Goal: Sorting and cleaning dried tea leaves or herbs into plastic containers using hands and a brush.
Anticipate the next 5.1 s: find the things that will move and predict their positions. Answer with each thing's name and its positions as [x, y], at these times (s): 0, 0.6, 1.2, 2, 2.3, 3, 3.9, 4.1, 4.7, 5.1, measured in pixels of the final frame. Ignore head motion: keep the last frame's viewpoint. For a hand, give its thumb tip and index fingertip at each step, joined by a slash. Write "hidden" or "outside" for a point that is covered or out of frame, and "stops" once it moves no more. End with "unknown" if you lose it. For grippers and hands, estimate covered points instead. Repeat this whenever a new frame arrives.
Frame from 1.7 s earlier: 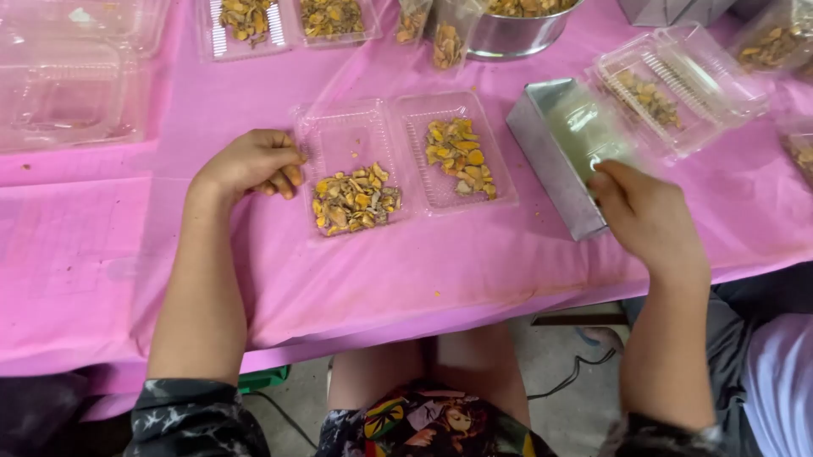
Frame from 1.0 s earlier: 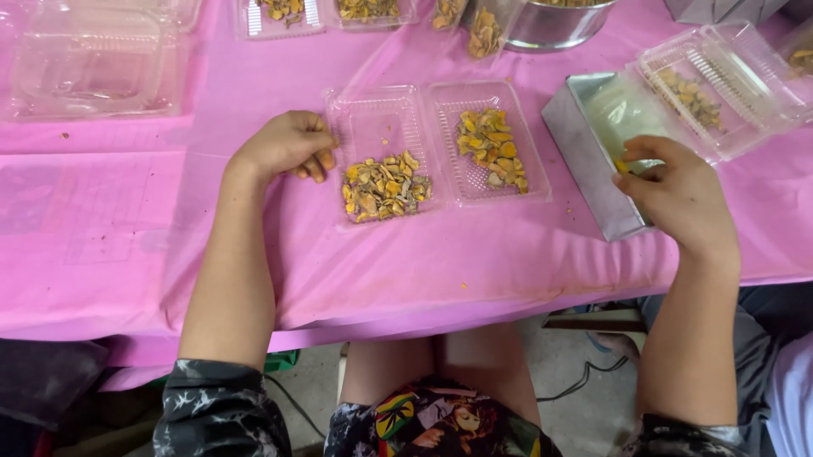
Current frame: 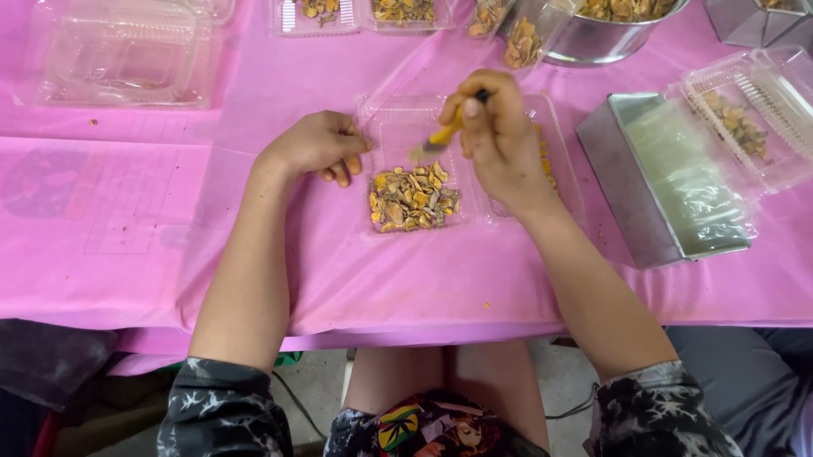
yellow paintbrush with black tip: [447, 131] [463, 136] [499, 120] [529, 132] [522, 137] [521, 124] [510, 144] [498, 142] [513, 133] [510, 152]
small pale dried herb slice: hidden hidden hidden [401, 151] [389, 111] [364, 120] [364, 120] [364, 120] [364, 120] hidden
round orange dried herb slice: hidden hidden hidden hidden hidden [397, 162] [373, 109] hidden hidden hidden
dried herb slice: hidden hidden hidden hidden hidden hidden hidden hidden [413, 176] [406, 144]
left hand: [370, 145]/[360, 158] [364, 140]/[342, 140] [370, 184]/[377, 191] [391, 156]/[399, 147] [380, 116]/[387, 109] [369, 165]/[361, 178] [339, 120]/[344, 138] [370, 125]/[365, 126] [409, 176]/[415, 182] [409, 143]/[420, 144]
right hand: [471, 103]/[462, 94] [503, 107]/[492, 95] [528, 84]/[534, 66] [603, 101]/[580, 102] [571, 102]/[547, 102] [566, 90]/[550, 88] [550, 129]/[534, 118] [523, 128]/[515, 121] [545, 117]/[534, 109] [546, 129]/[533, 125]

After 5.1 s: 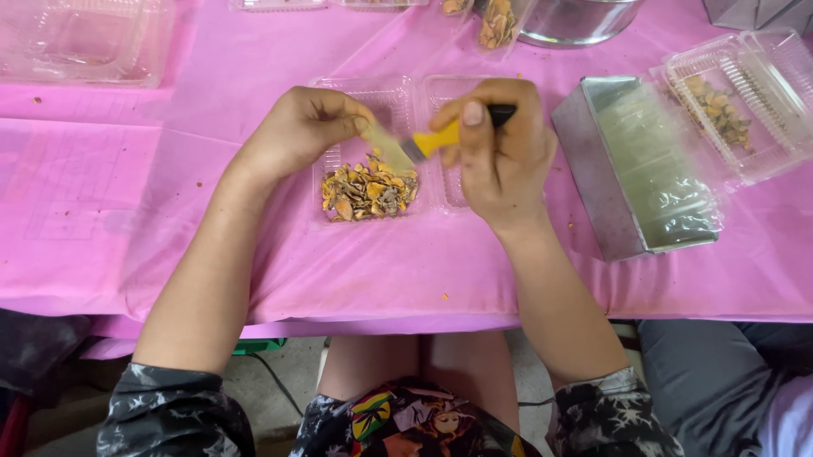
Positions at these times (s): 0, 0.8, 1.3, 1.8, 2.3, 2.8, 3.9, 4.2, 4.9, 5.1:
yellow paintbrush with black tip: [445, 135] [449, 126] [438, 129] [454, 128] [445, 129] [456, 119] [440, 116] [412, 125] [441, 151] [458, 132]
dried herb slice: hidden [381, 166] [370, 123] [344, 113] hidden hidden hidden hidden hidden hidden
dried herb slice: hidden hidden hidden hidden hidden hidden hidden [397, 174] [365, 88] [346, 105]
left hand: [365, 125]/[376, 126] [374, 176]/[381, 156] [373, 120]/[385, 115] [321, 101]/[340, 92] [347, 126]/[342, 121] [397, 175]/[403, 174] [345, 117]/[369, 85] [381, 170]/[393, 173] [366, 87]/[370, 80] [344, 101]/[346, 104]
right hand: [477, 109]/[472, 105] [470, 101]/[467, 94] [468, 113]/[462, 102] [482, 104]/[472, 97] [460, 105]/[464, 98] [477, 91]/[477, 87] [457, 109]/[445, 98] [419, 131]/[419, 113] [457, 140]/[458, 131] [479, 126]/[490, 117]

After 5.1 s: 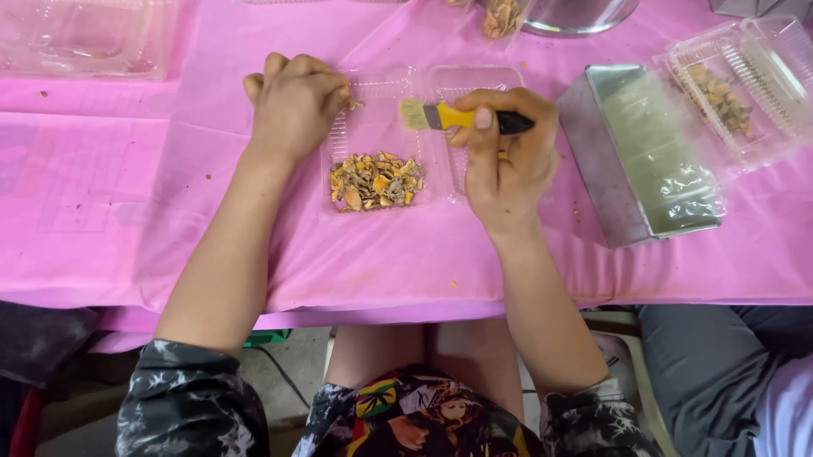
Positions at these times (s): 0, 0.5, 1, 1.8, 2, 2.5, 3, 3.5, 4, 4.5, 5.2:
yellow paintbrush with black tip: [464, 119] [471, 126] [466, 145] [467, 151] [474, 151] [491, 146] [501, 166] [465, 180] [525, 169] [572, 177] [462, 181]
dried herb slice: hidden hidden [390, 123] [358, 77] hidden hidden hidden hidden hidden hidden hidden
left hand: [347, 92]/[348, 95] [413, 180]/[398, 170] [400, 102]/[406, 107] [349, 79]/[332, 113] [349, 81]/[336, 98] [378, 177]/[367, 190] [390, 125]/[401, 121] [384, 124]/[388, 113] [374, 190]/[355, 190] [372, 196]/[387, 183] [388, 129]/[391, 143]
right hand: [485, 113]/[496, 104] [492, 114]/[498, 109] [499, 163]/[507, 161] [501, 154]/[515, 143] [505, 151]/[516, 143] [532, 139]/[543, 140] [558, 180]/[569, 168] [493, 171]/[504, 166] [579, 166]/[594, 159] [645, 179]/[658, 174] [491, 175]/[505, 169]

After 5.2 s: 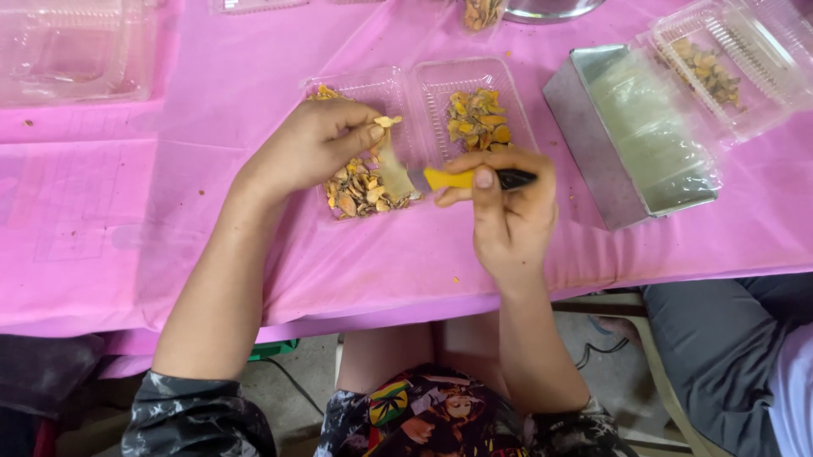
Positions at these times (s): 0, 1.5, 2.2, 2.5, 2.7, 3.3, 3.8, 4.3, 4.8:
yellow paintbrush with black tip: [457, 179] [499, 180] [505, 189] [466, 200] [486, 195] [485, 190] [522, 191] [479, 203] [492, 200]
dried herb slice: hidden [377, 144] [379, 156] [381, 139] [382, 143] [336, 103] hidden hidden hidden
dried herb slice: hidden hidden hidden hidden hidden hidden hidden [389, 144] [345, 106]
left hand: [380, 132]/[383, 146] [381, 136]/[391, 121] [380, 150]/[392, 145] [380, 133]/[394, 123] [383, 139]/[399, 128] [327, 95]/[337, 101] [360, 178]/[369, 183] [387, 143]/[396, 135] [348, 117]/[350, 99]
right hand: [486, 171]/[499, 164] [554, 211]/[568, 201] [554, 203]/[570, 191] [503, 214]/[512, 198] [530, 238]/[544, 215] [523, 199]/[537, 189] [573, 204]/[588, 192] [511, 210]/[522, 192] [534, 219]/[544, 201]

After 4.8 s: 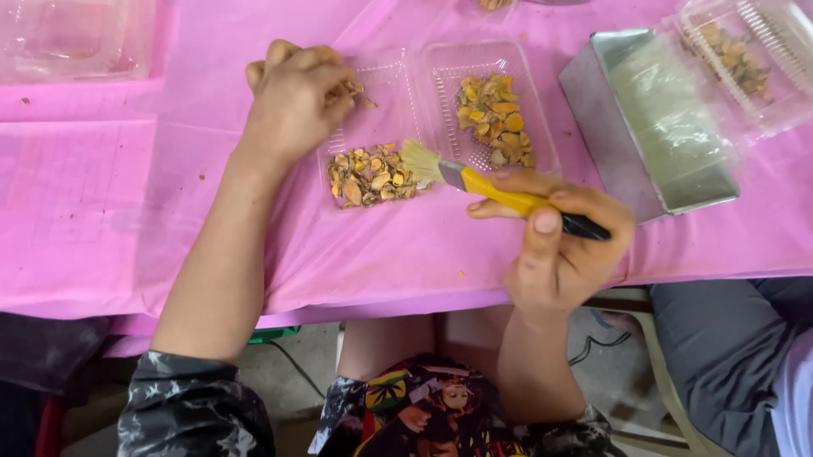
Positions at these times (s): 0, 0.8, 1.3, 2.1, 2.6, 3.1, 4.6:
yellow paintbrush with black tip: [500, 193] [498, 171] [489, 185] [458, 181] [505, 188] [529, 201] [452, 191]
dried herb slice: hidden [398, 133] [337, 87] hidden hidden hidden hidden
left hand: [351, 101]/[352, 82] [397, 130]/[405, 126] [321, 82]/[340, 87] [384, 130]/[404, 115] [335, 75]/[351, 66] [340, 167]/[334, 176] [380, 131]/[392, 130]
right hand: [545, 214]/[556, 194] [534, 225]/[543, 204] [524, 210]/[535, 188] [488, 200]/[495, 190] [543, 217]/[554, 196] [577, 235]/[594, 217] [481, 204]/[479, 190]

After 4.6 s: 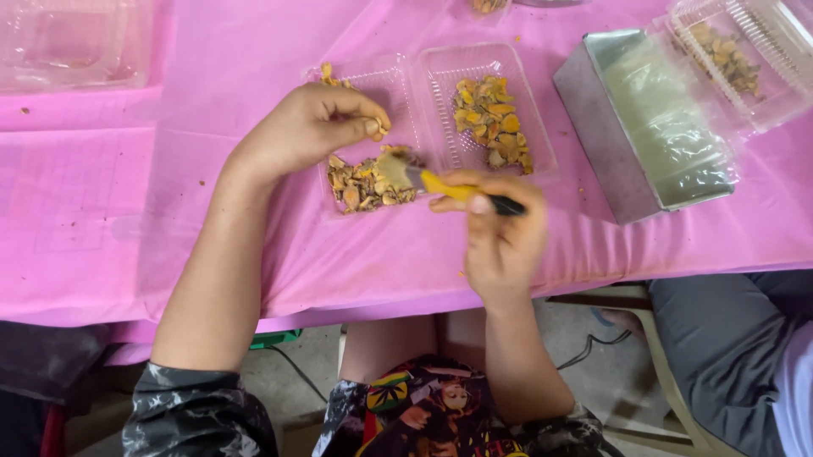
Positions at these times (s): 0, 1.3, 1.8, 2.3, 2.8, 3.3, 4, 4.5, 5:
yellow paintbrush with black tip: [451, 188] [476, 187] [501, 181] [493, 184] [453, 183] [490, 177] [459, 177] [484, 178] [503, 179]
dried herb slice: [379, 129] [387, 106] hidden hidden hidden hidden hidden hidden hidden
dried herb slice: hidden hidden hidden [393, 145] [355, 90] hidden hidden hidden hidden
dried herb slice: hidden hidden hidden hidden hidden hidden [372, 136] [347, 87] hidden
left hand: [378, 129]/[390, 128] [383, 117]/[392, 100] [370, 131]/[365, 125] [379, 141]/[399, 146] [354, 80]/[364, 77] [315, 178]/[315, 173] [366, 148]/[373, 143] [342, 89]/[352, 93] [339, 165]/[327, 182]
right hand: [480, 200]/[478, 187] [513, 219]/[527, 203] [548, 214]/[565, 197] [541, 224]/[561, 206] [484, 205]/[491, 185] [534, 199]/[548, 184] [500, 210]/[508, 195] [519, 198]/[536, 177] [549, 204]/[565, 188]

